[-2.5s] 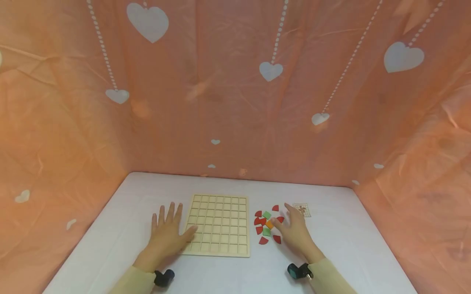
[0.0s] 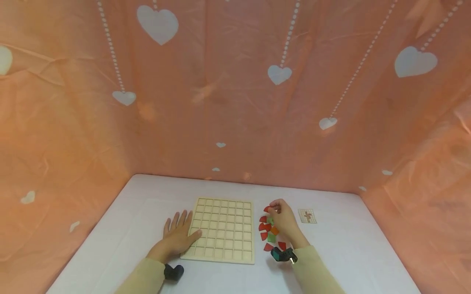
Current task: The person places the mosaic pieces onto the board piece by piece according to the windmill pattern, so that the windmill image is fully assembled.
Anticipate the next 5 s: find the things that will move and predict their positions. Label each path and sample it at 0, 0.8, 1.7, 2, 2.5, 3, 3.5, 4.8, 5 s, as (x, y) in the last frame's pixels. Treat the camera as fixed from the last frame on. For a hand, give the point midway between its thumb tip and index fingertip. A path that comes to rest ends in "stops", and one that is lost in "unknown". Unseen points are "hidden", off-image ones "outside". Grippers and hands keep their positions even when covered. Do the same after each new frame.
red quarter-circle mosaic piece: (267, 209) (226, 210) stops
right hand: (266, 208) (224, 208) (221, 211) (221, 213) (251, 210) (268, 214) (263, 225) (264, 229) (261, 224)

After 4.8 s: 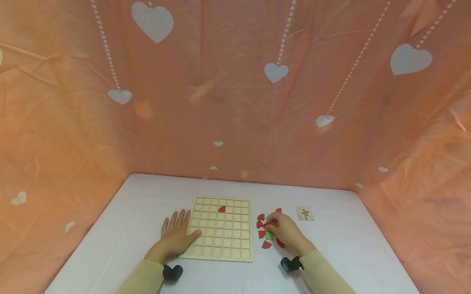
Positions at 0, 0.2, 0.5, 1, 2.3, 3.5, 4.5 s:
red quarter-circle mosaic piece: (266, 225) (264, 221) (246, 215) (222, 214) stops
right hand: (262, 227) (259, 222) (244, 214) (220, 214) (221, 213) (258, 226) (257, 235)

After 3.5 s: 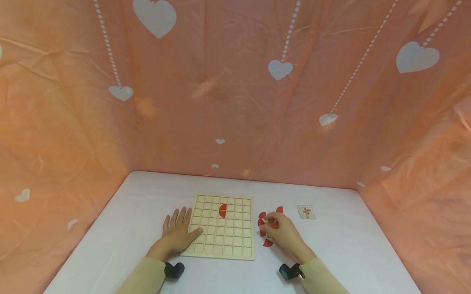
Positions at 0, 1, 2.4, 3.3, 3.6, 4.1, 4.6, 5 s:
red quarter-circle mosaic piece: (262, 233) (262, 231) (261, 230) (252, 212) (236, 211) (233, 214) stops
right hand: (259, 224) (259, 233) (256, 233) (246, 213) (231, 211) (226, 214) (227, 216) (234, 215)

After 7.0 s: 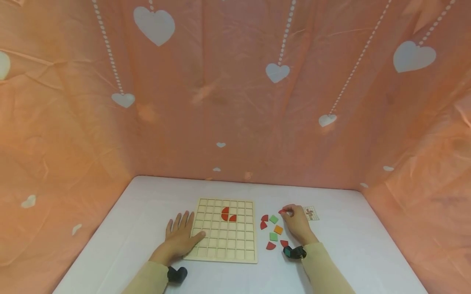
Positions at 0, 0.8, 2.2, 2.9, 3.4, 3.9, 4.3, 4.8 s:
red quarter-circle mosaic piece: (282, 212) (287, 214) (241, 217) stops
right hand: (280, 212) (284, 215) (235, 219) (238, 220) (243, 217) (262, 214) (263, 217) (260, 219)

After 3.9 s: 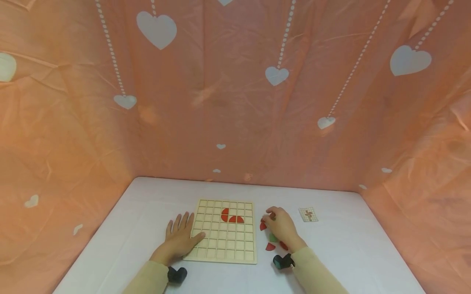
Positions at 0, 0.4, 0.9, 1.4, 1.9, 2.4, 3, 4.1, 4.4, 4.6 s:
red quarter-circle mosaic piece: (264, 219) (264, 218) (264, 218) (263, 215) (252, 214) (216, 221) (215, 224) stops
right hand: (261, 215) (263, 218) (260, 220) (260, 218) (249, 216) (214, 222) (211, 224) (250, 217) (259, 225) (259, 228)

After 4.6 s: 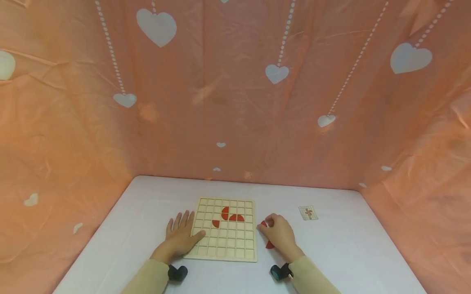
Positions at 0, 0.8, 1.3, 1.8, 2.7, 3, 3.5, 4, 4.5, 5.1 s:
red quarter-circle mosaic piece: (263, 224) (262, 223) (260, 223) (259, 223) (226, 224) stops
right hand: (259, 226) (258, 225) (258, 224) (258, 225) (224, 224) (221, 224) (223, 225) (221, 224) (225, 221) (258, 226)

